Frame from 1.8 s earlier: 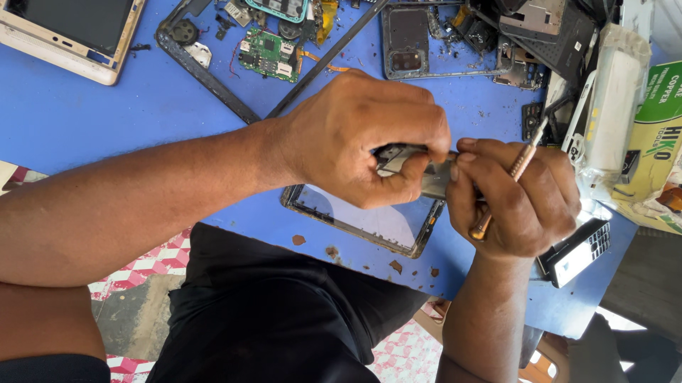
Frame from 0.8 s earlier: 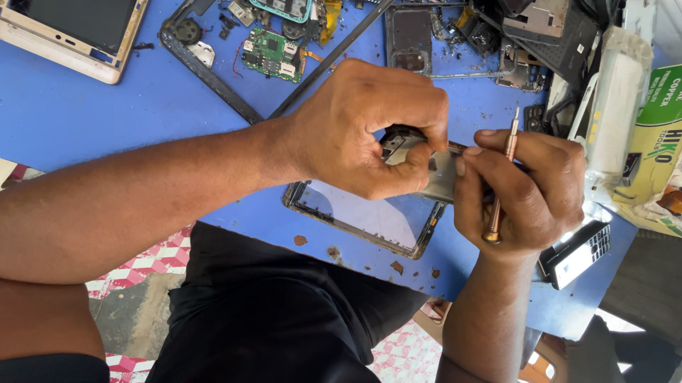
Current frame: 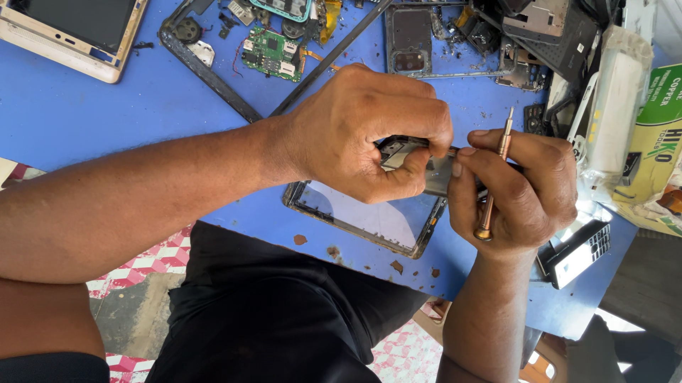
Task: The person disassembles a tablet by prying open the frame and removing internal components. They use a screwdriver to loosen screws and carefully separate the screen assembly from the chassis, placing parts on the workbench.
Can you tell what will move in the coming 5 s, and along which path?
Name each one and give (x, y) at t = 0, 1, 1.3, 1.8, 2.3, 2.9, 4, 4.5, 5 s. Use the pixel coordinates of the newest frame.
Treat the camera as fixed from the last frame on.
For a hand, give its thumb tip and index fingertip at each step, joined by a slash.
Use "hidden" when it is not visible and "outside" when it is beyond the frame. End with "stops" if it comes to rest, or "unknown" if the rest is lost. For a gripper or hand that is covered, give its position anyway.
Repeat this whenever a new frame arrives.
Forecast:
copper precision screwdriver: (498, 173) (484, 155) (484, 154) (499, 182) (457, 186) (456, 186) (458, 180) stops
silver phone chassis: (437, 170) (433, 165) (434, 164) (439, 156) (429, 155) stops
left hand: (420, 156)/(417, 155) (417, 139)/(422, 134) (418, 141)/(428, 133) (421, 123)/(429, 119) (427, 117)/(421, 122) (429, 119)/(422, 126) stops
right hand: (461, 150)/(467, 153) (461, 140)/(463, 139) (461, 137)/(464, 139) (469, 159)/(489, 131) (440, 162)/(443, 147) (436, 162)/(439, 148) (444, 155)/(448, 139) (440, 161)/(443, 145) (440, 157)/(442, 143)

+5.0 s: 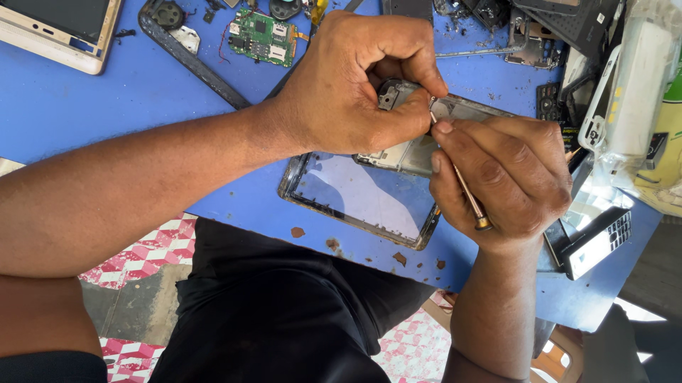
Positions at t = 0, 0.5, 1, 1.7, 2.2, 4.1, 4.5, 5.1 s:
copper precision screwdriver: (457, 167) (464, 169) (462, 169) (570, 135) hidden (494, 142) hidden hidden
silver phone chassis: (428, 138) (429, 138) (434, 140) (444, 119) (415, 106) (673, 122) stops
gold-edged tablet touchscreen glass: (360, 193) (360, 193) (360, 193) (360, 193) (360, 193) (366, 196) (443, 190) (493, 67)
dark hollow tablet frame: (260, 11) (260, 11) (260, 11) (260, 11) (260, 11) hidden hidden (416, 106)
left hand: (427, 105)/(418, 105) (428, 108)/(424, 100) (432, 110)/(424, 104) (406, 61)/(418, 50) (401, 47)/(421, 31) unknown
right hand: (438, 143)/(439, 127) (446, 140)/(451, 122) (443, 139)/(446, 123) (550, 113)/(576, 83) (499, 95)/(543, 67) (357, 243)/(350, 153) (447, 191)/(474, 115) (385, 150)/(479, 61)

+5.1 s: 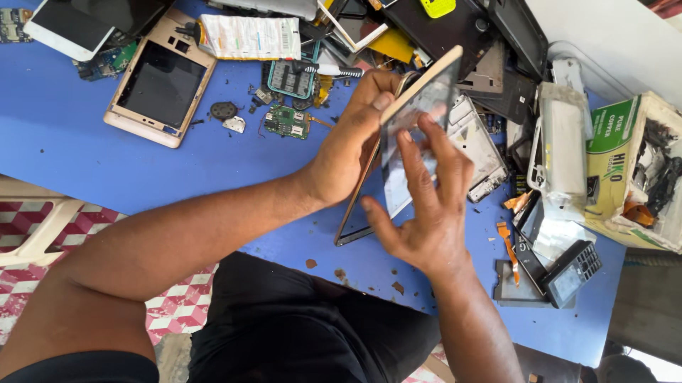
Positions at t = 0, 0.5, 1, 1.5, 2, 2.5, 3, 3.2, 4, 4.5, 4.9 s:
gold-edged tablet touchscreen glass: (418, 138) (454, 136) (515, 141) (411, 154) (464, 108) (452, 162) (410, 115) (399, 113) (395, 112) (398, 104) (401, 114)
dark hollow tablet frame: (384, 165) (392, 137) (376, 144) (350, 204) (424, 177) (499, 146) (392, 106) (391, 117) (391, 112) (394, 104) (395, 111)
left hand: (387, 97)/(410, 99) (349, 81)/(386, 65) (354, 60)/(403, 57) (389, 81)/(430, 134) (417, 173)/(433, 106) (411, 258)/(456, 136) (347, 130)/(385, 29) (346, 142)/(392, 42) (355, 160)/(396, 46) (377, 137)/(399, 41) (378, 68)/(400, 21)
right hand: (372, 198)/(412, 136) (389, 195)/(457, 122) (597, 193)/(509, 114) (428, 197)/(412, 166) (427, 185)/(491, 126) (431, 202)/(530, 135) (368, 200)/(427, 125) (363, 200)/(418, 123) (347, 197)/(408, 118) (350, 191)/(413, 115) (389, 166)/(453, 112)

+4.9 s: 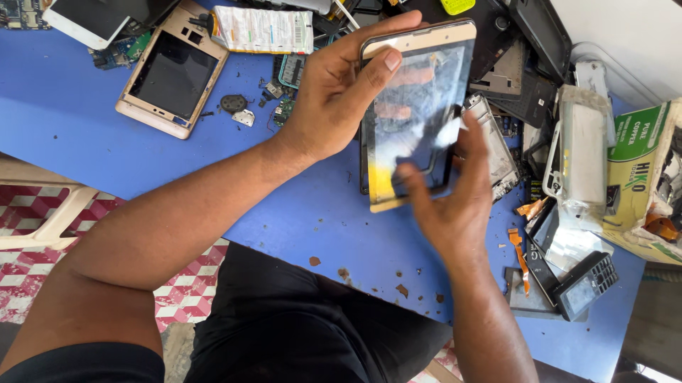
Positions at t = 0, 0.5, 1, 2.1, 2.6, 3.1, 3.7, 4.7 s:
gold-edged tablet touchscreen glass: (416, 115) (426, 135) (403, 140) (412, 111) (435, 130) (443, 116) (383, 197) (422, 155)
dark hollow tablet frame: (410, 112) (424, 135) (403, 138) (410, 111) (435, 130) (443, 115) (383, 197) (420, 154)
left hand: (393, 67)/(417, 21) (407, 87)/(436, 63) (400, 74)/(439, 65) (401, 68)/(398, 38) (416, 105)/(419, 87) (405, 74)/(404, 69) (430, 148)/(448, 134) (417, 100)/(421, 96)
right hand: (403, 168)/(470, 115) (452, 155)/(468, 130) (426, 171)/(439, 153) (440, 164)/(445, 147) (486, 151)/(500, 137) (510, 144)/(503, 133) (468, 169)/(469, 150) (475, 173)/(470, 141)

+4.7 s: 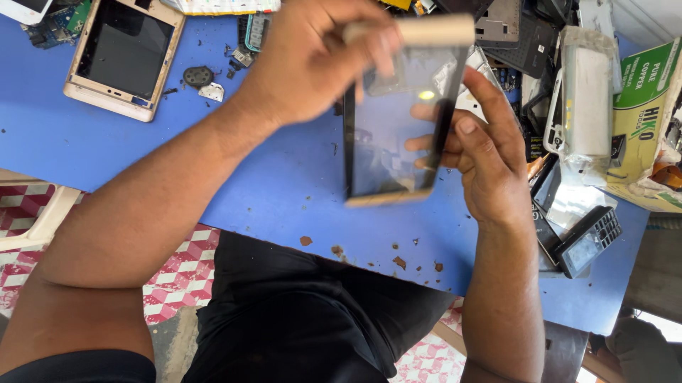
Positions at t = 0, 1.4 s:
gold-edged tablet touchscreen glass: (403, 112) (408, 98)
dark hollow tablet frame: (401, 112) (408, 98)
left hand: (389, 45)/(396, 41) (378, 42)/(361, 11)
right hand: (465, 128)/(458, 91) (461, 108)/(475, 91)

